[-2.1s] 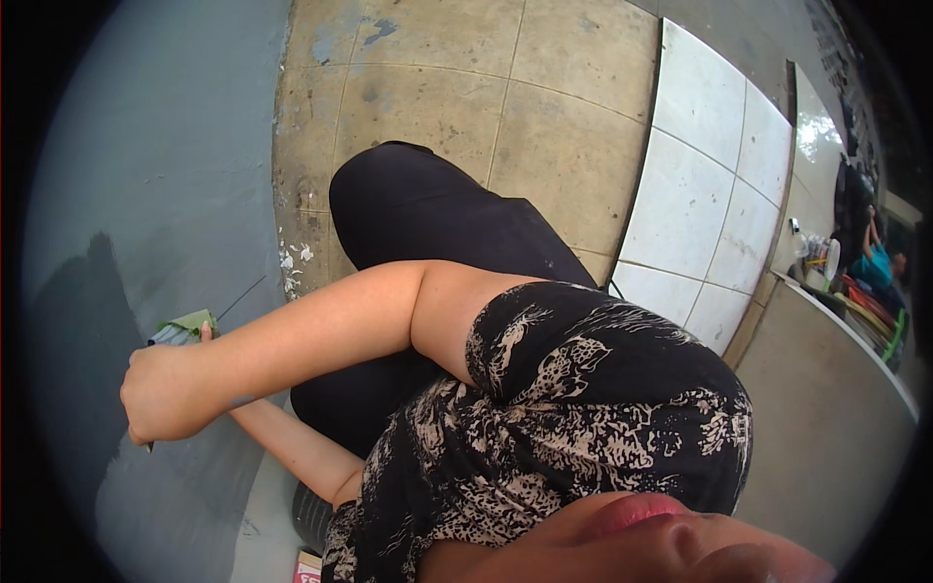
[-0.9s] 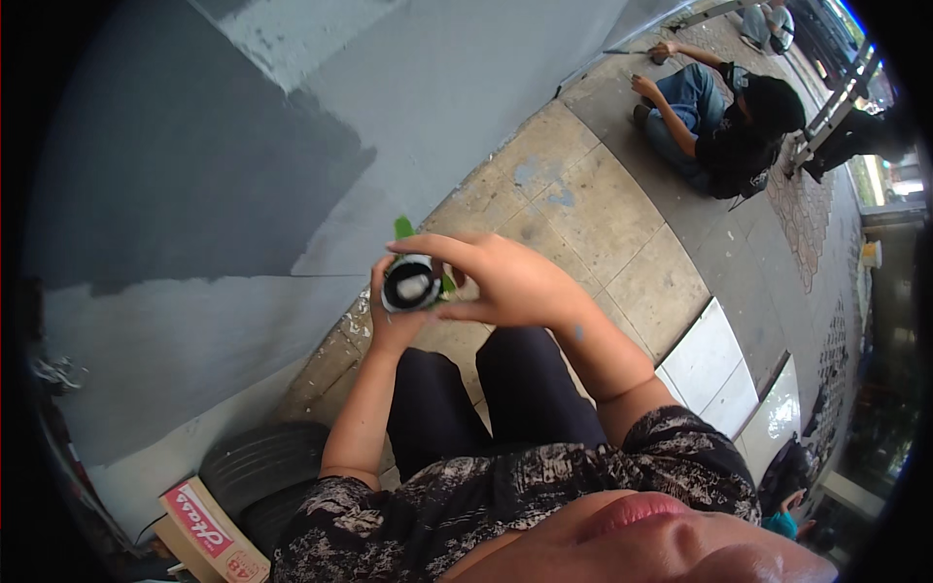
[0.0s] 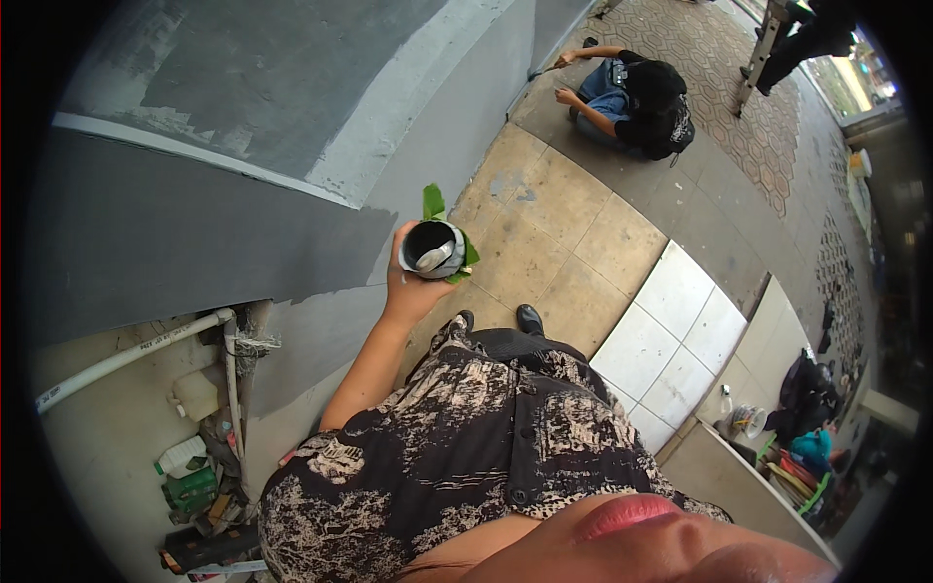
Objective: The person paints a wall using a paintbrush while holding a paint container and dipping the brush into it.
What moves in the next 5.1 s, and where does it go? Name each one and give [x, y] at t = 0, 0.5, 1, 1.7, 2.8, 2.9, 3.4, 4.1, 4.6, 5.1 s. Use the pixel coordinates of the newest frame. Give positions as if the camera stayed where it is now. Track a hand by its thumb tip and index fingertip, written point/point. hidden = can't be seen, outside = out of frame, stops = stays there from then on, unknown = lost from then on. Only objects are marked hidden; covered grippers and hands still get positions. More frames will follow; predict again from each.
gray paint cup wrapped in a green leaf: [433, 251] [446, 261] [458, 263] [453, 371] [407, 336] [415, 314] [414, 261] [430, 269] stops
gray paintbrush: [434, 258] [450, 263] [465, 249] [441, 354] [407, 325] [419, 305] [415, 266] [439, 281] [447, 291] [445, 271]
left hand: [464, 270]/[424, 225] [467, 293]/[447, 233] [473, 298]/[452, 241] [490, 370]/[424, 349] [429, 344]/[385, 322] [433, 323]/[394, 303] [430, 272]/[401, 256] [441, 281]/[415, 265] [449, 290]/[421, 274] [441, 286]/[416, 269]
right hand: [606, 443]/[611, 426] [564, 452]/[571, 439] [585, 431]/[589, 421] [624, 357]/[628, 356] [522, 299]/[537, 272] [476, 281]/[477, 255] [416, 272]/[413, 260] [447, 290]/[439, 279] [458, 305]/[451, 293] [450, 267]/[449, 264]

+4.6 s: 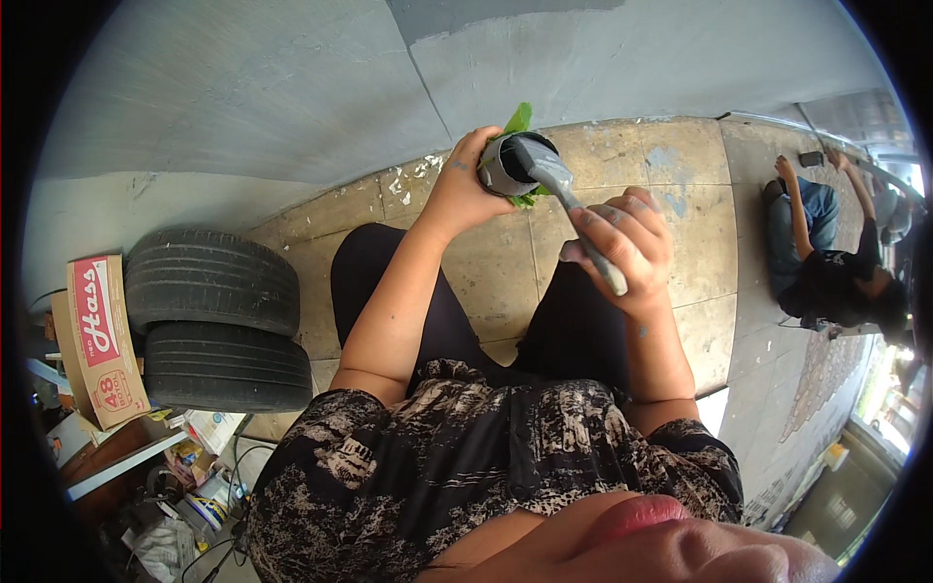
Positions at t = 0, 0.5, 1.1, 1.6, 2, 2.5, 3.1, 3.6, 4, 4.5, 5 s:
gray paint cup wrapped in a green leaf: [516, 165] [514, 152] [521, 164] [519, 151] [528, 153] [542, 202] [543, 201] [539, 208] [534, 207] [535, 211] [536, 214]
gray paintbrush: [566, 201] [589, 163] [589, 168] [605, 153] [621, 119] [510, 63] [628, 62] [585, 51] [625, 76] [664, 81] [678, 84]
left hand: [520, 203]/[503, 134] [509, 184]/[501, 121] [505, 181]/[510, 129] [513, 181]/[507, 123] [518, 190]/[508, 130] [516, 238]/[538, 174] [512, 241]/[538, 174] [507, 249]/[538, 183] stops
right hand: [552, 252]/[574, 213] [611, 165]/[610, 160] [633, 151]/[614, 162] [677, 154]/[651, 158] [700, 147]/[672, 141] [588, 69]/[566, 64] [686, 101]/[667, 87] [650, 83]/[628, 69] [691, 115]/[666, 98] [717, 129]/[696, 107] [717, 133]/[698, 112]

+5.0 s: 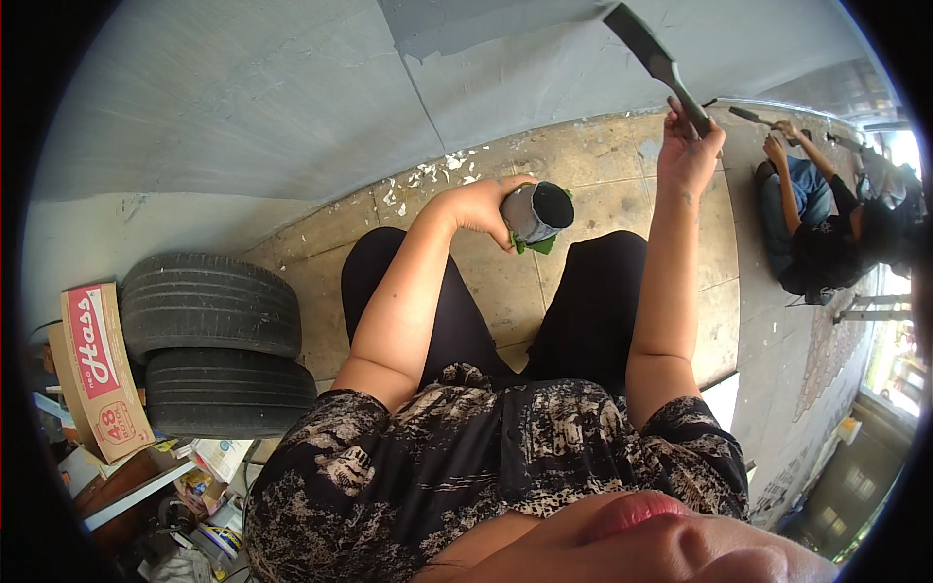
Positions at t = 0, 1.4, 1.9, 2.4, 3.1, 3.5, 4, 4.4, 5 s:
gray paint cup wrapped in a green leaf: [536, 213] [542, 232] [545, 236] [543, 243] stops
gray paintbrush: [666, 71] [498, 65] [538, 65] [530, 70] [616, 59] [613, 69] [626, 74] [651, 77] [638, 76]
left hand: [508, 254]/[536, 183] [491, 279]/[543, 220] [491, 281]/[547, 231] [489, 288]/[545, 237] [486, 288]/[557, 224] [487, 286]/[543, 240] [483, 289]/[545, 229] [486, 287]/[549, 232] [489, 284]/[551, 229]
right hand: [709, 117]/[688, 97] [572, 74]/[547, 71] [605, 82]/[582, 75] [611, 83]/[588, 77] [677, 94]/[656, 81] [687, 107]/[666, 93] [695, 108]/[675, 96] [706, 119]/[690, 106] [701, 118]/[682, 104]

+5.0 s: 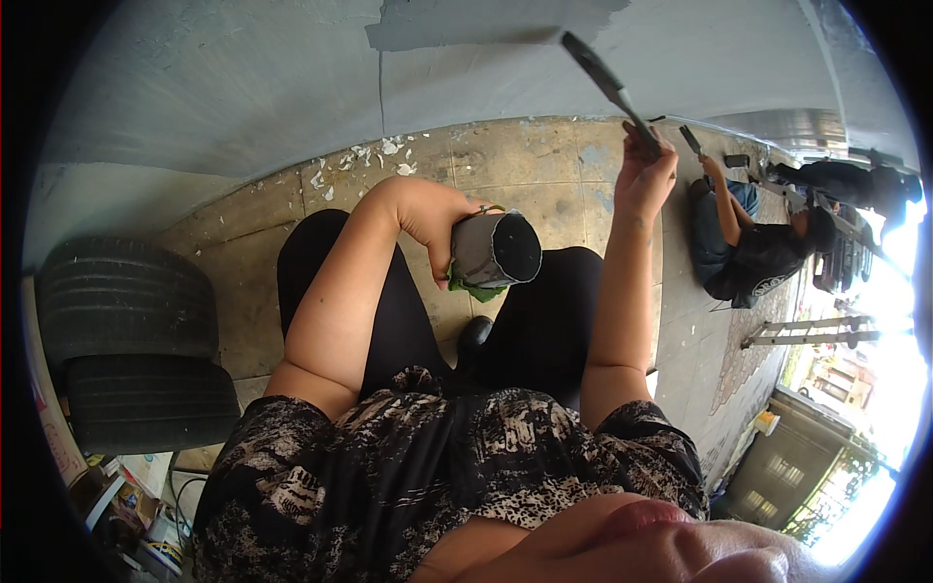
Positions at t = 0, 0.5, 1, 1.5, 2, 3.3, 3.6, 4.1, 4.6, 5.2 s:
gray paint cup wrapped in a green leaf: [494, 251] [493, 250] [493, 253] [513, 264] [514, 265] [518, 276] [514, 279] [496, 282] [483, 279] [465, 273]
gray paintbrush: [614, 89] [602, 91] [622, 94] [466, 96] [510, 84] [442, 105] [518, 98] [552, 97] [542, 81] [546, 93]
left hand: [435, 287]/[502, 232] [431, 287]/[502, 230] [433, 289]/[506, 230] [443, 298]/[493, 259] [444, 303]/[500, 262] [443, 314]/[496, 282] [448, 309]/[495, 278] [426, 307]/[507, 275] [431, 316]/[514, 275] [416, 311]/[500, 267]
right hand: [668, 141]/[652, 124] [656, 144]/[641, 128] [667, 151]/[651, 133] [531, 112]/[515, 109] [545, 123]/[534, 107] [486, 148]/[472, 133] [542, 145]/[533, 130] [560, 145]/[556, 133] [553, 132]/[554, 121] [551, 138]/[554, 128]

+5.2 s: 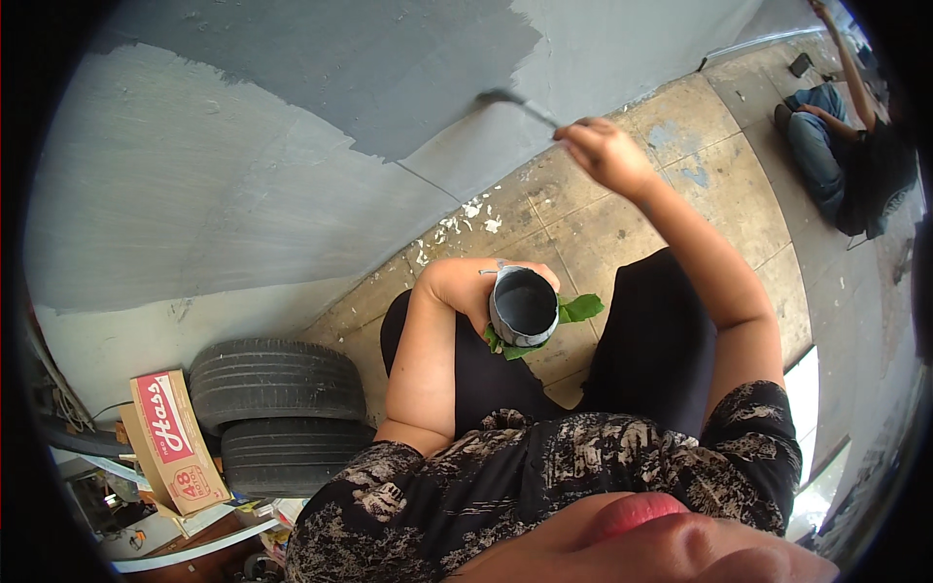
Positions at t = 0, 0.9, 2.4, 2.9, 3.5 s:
gray paint cup wrapped in a green leaf: [523, 308] [526, 302] [548, 312] stops
gray paintbrush: [534, 111] [566, 99] [448, 186] [448, 189] [451, 178]
right hand: [564, 149]/[561, 138] [597, 135]/[591, 126] [492, 216]/[484, 210] [498, 215]/[484, 211] [492, 210]/[486, 203]

